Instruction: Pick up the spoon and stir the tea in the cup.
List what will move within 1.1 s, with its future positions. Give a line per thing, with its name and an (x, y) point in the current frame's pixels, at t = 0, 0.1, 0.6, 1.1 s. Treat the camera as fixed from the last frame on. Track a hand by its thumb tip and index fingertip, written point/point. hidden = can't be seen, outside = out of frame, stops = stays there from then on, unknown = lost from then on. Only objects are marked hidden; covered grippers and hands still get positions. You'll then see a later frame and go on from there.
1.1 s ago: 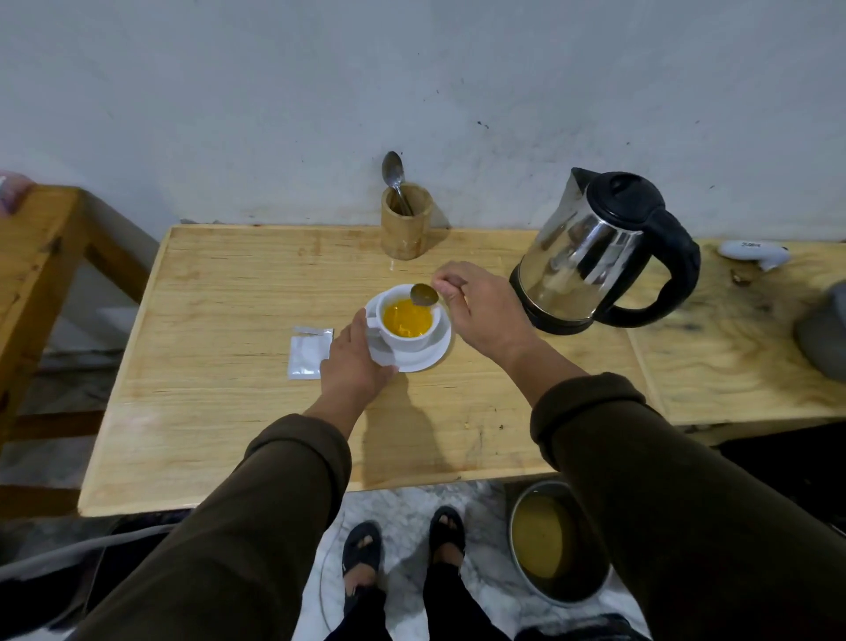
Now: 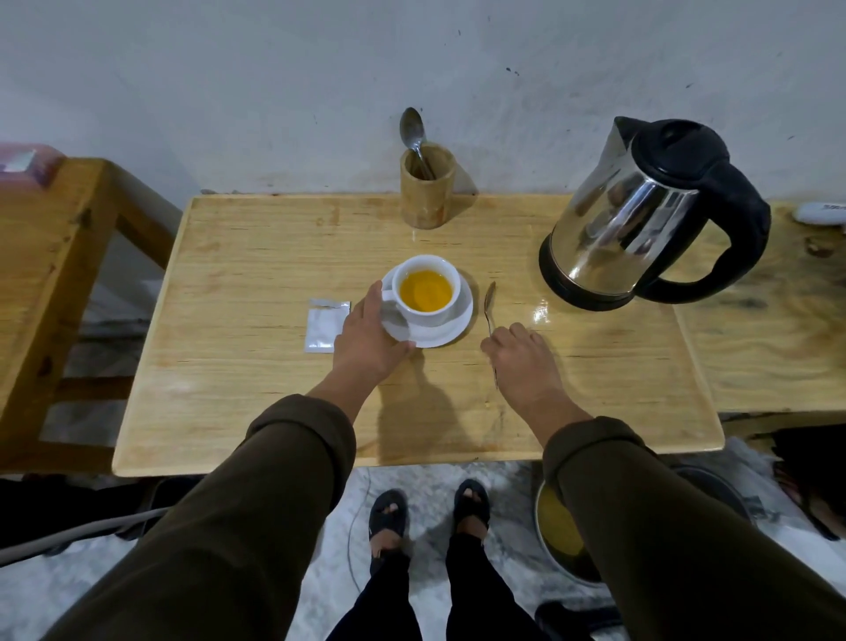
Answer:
right hand: (505, 365)/(491, 352) (507, 356)/(485, 339) (501, 346)/(504, 328) (501, 346)/(505, 348)

